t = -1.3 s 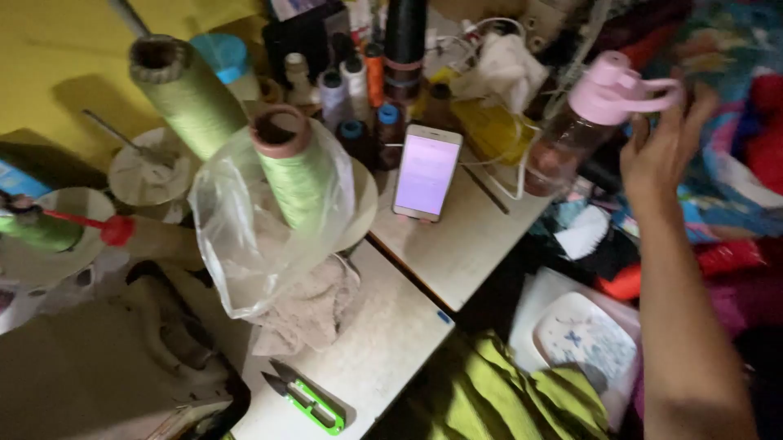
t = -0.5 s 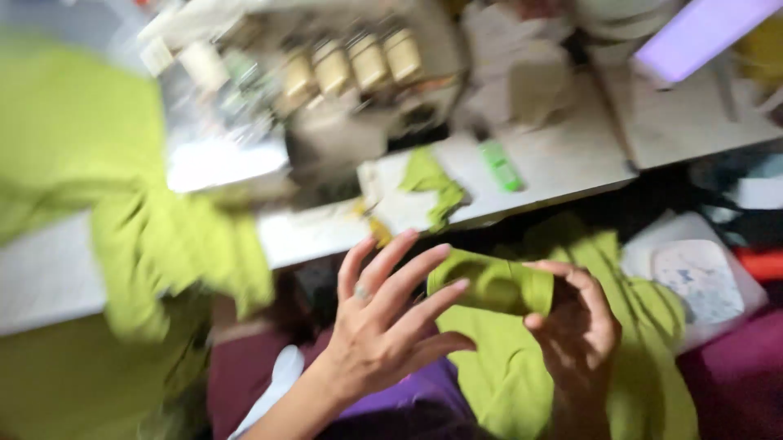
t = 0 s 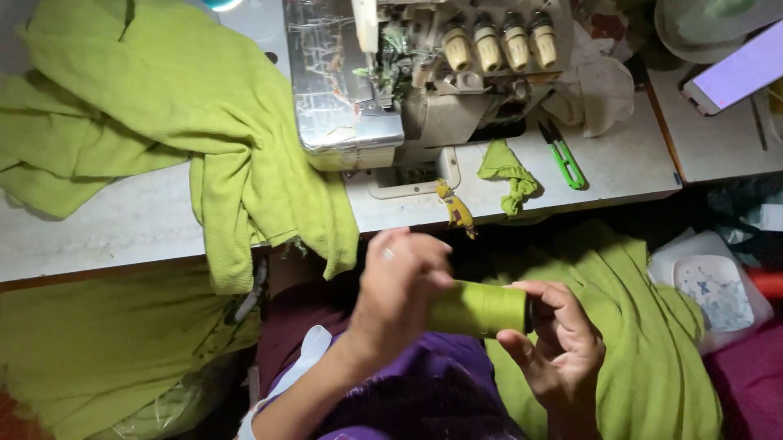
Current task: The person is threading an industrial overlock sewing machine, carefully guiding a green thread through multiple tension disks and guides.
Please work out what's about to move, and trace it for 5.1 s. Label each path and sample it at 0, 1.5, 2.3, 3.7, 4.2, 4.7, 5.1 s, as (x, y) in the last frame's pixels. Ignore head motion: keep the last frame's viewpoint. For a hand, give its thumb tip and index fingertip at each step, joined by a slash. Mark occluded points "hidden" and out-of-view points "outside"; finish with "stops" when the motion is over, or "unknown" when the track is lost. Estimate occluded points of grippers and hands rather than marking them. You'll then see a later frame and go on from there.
olive-green thread spool: (477, 309) (476, 303) (571, 202) outside outside outside outside
left hand: (440, 270)/(441, 281) (277, 225)/(285, 226) (316, 309)/(320, 315) unknown
right hand: (503, 335)/(517, 291) (522, 287)/(498, 253) (608, 243)/(606, 210) outside outside outside outside

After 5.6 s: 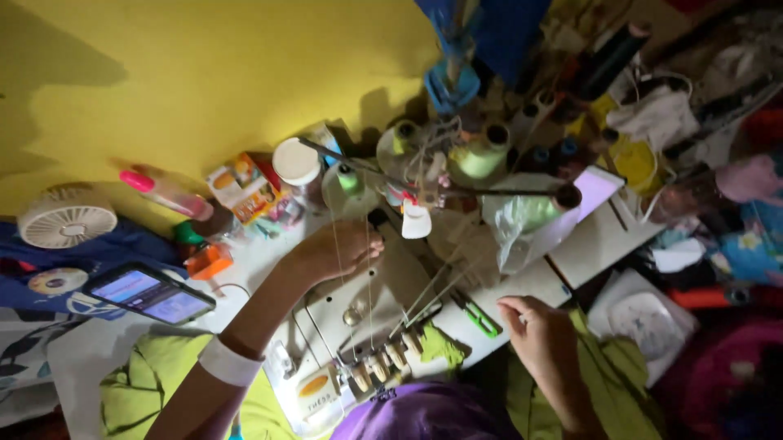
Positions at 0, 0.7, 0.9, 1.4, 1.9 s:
left hand: (374, 252)/(378, 251) (455, 299)/(452, 290) (427, 284)/(422, 281) (421, 268)/(430, 258) (417, 269)/(422, 257)
right hand: (503, 308)/(502, 303) (467, 297)/(471, 296) (469, 294)/(469, 292) (437, 287)/(443, 268) (430, 271)/(431, 266)

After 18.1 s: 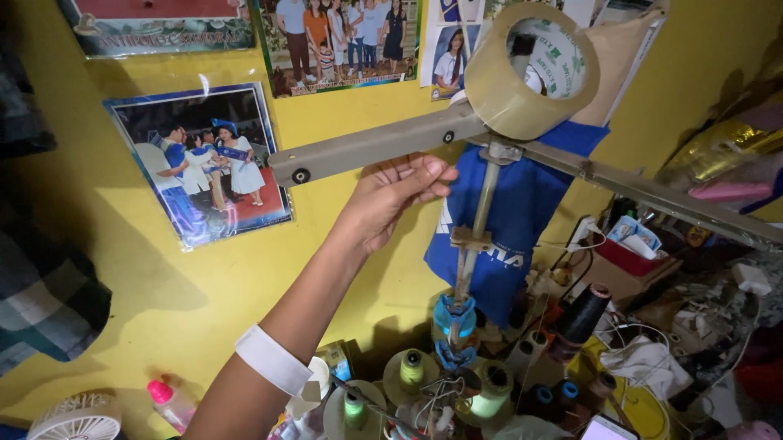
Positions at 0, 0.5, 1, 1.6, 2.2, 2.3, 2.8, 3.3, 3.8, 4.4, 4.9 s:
left hand: (442, 165)/(447, 166) (463, 214)/(466, 209) (501, 344)/(513, 338) (476, 347)/(480, 341) (429, 149)/(447, 144) (432, 146)/(453, 143) (435, 141)/(429, 140) (438, 147)/(432, 140) (428, 143)/(445, 137) (445, 153)/(435, 139) (425, 167)/(422, 166)

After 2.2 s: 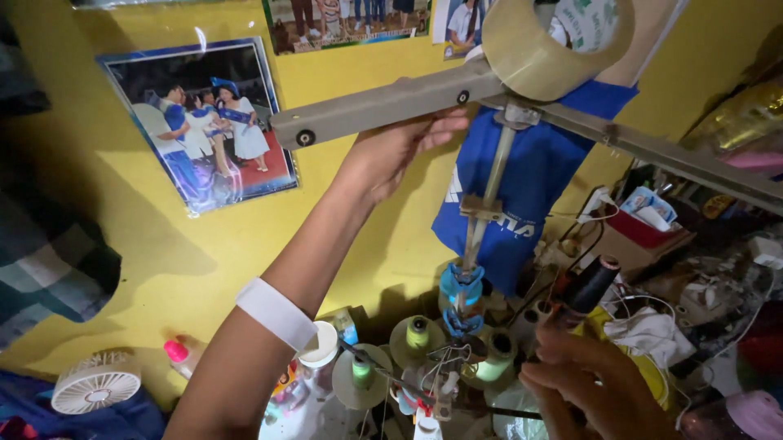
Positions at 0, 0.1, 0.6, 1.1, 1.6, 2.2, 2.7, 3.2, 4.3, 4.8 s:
left hand: (438, 109)/(457, 103) (441, 105)/(464, 102) (445, 99)/(438, 97) (447, 106)/(441, 98) (437, 102)/(455, 95) (455, 112)/(445, 97) (434, 128)/(430, 127) (444, 146)/(445, 144) (451, 185)/(464, 181) (442, 108)/(427, 97)
right hand: (527, 383)/(530, 355) (538, 410)/(533, 361) (523, 418)/(513, 375) (522, 411)/(513, 375) (521, 418)/(511, 378) (512, 418)/(505, 383) (498, 408)/(494, 376) (502, 411)/(490, 373) (505, 251)/(510, 250) (498, 285)/(503, 274)

